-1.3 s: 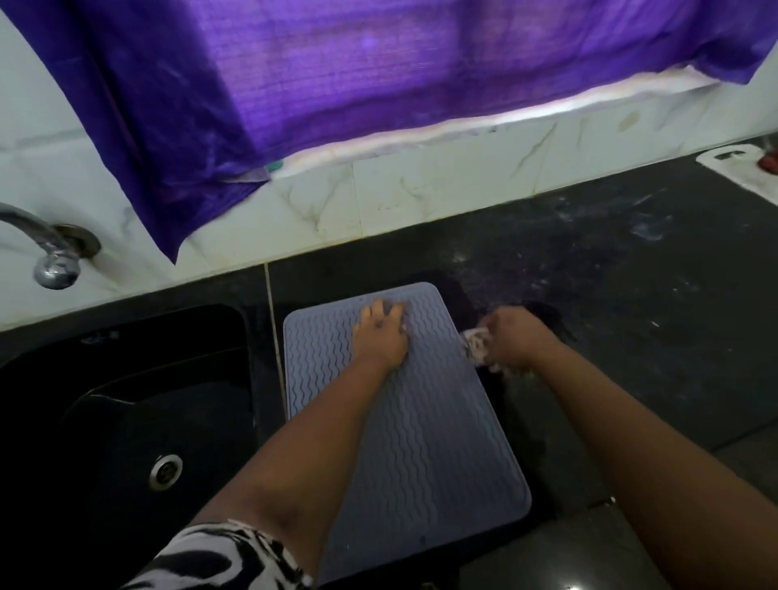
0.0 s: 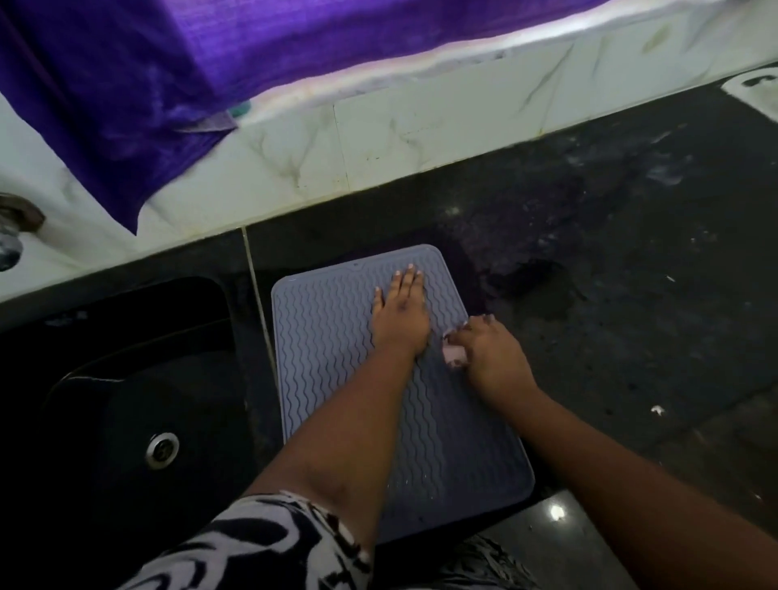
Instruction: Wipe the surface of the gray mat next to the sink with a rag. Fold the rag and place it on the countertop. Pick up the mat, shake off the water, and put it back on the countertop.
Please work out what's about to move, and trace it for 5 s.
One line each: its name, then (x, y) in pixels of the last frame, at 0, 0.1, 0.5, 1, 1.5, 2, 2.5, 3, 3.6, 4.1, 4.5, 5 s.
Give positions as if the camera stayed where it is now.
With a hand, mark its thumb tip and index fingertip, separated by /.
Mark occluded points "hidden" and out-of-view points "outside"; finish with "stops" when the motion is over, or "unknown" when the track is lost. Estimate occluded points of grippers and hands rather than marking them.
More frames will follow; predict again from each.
pink plaid rag: (456, 352) (479, 406) (460, 385) (510, 474) (524, 495) (501, 377) (515, 354) (561, 291) (551, 283) (539, 287) (553, 296) (553, 296)
left hand: (418, 300)/(414, 267) (415, 301)/(414, 267) (449, 316)/(437, 293) (460, 345)/(444, 313) (454, 331)/(436, 299) (499, 338)/(501, 378) (494, 305)/(500, 310) (578, 283)/(567, 299) (563, 296)/(535, 273) (550, 305)/(533, 272) (451, 408)/(426, 361) (357, 531)/(358, 485)
right hand: (459, 356)/(452, 346) (480, 421)/(469, 398) (462, 395)/(456, 382) (512, 527)/(494, 491) (513, 533)/(504, 517) (499, 400)/(507, 384) (520, 339)/(521, 323) (579, 245)/(582, 263) (563, 251)/(555, 250) (550, 275)/(546, 252) (449, 411)/(452, 380) (416, 526)/(399, 471)

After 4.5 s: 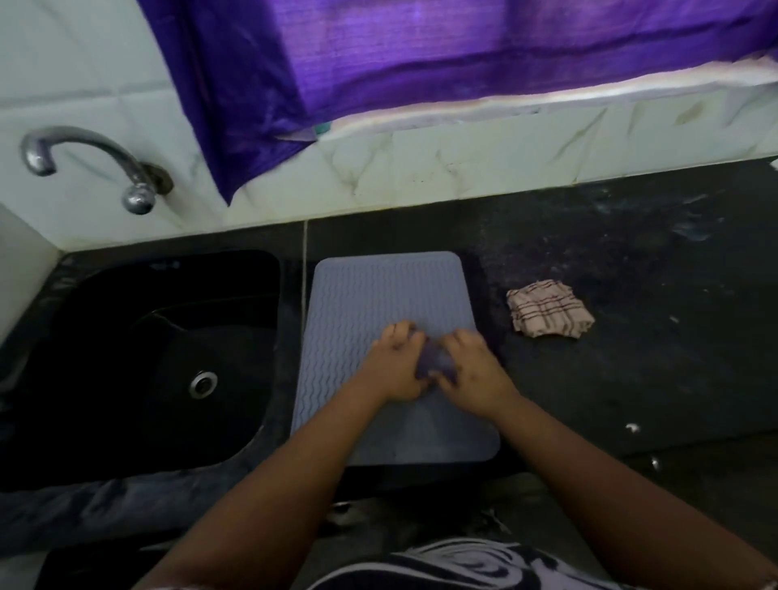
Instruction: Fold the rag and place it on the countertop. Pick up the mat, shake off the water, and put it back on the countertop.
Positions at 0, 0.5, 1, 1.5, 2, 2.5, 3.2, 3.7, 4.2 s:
gray ribbed silicone mat: (393, 347) (389, 347) (384, 320) (372, 135) (389, 291) (400, 324) (403, 329) stops
left hand: (435, 378)/(424, 338) (337, 457)/(346, 424) (329, 376)/(333, 363) (260, 34)/(272, 29) (335, 334)/(332, 339) (328, 410)/(339, 401) (325, 431)/(335, 392) (328, 436)/(334, 392) (335, 445)/(334, 401)
right hand: (432, 374)/(442, 356) (385, 465)/(382, 421) (455, 347)/(443, 346) (450, 18)/(428, 9) (455, 338)/(458, 327) (465, 408)/(455, 369) (475, 421)/(462, 379) (474, 424)/(459, 382) (484, 438)/(458, 389)

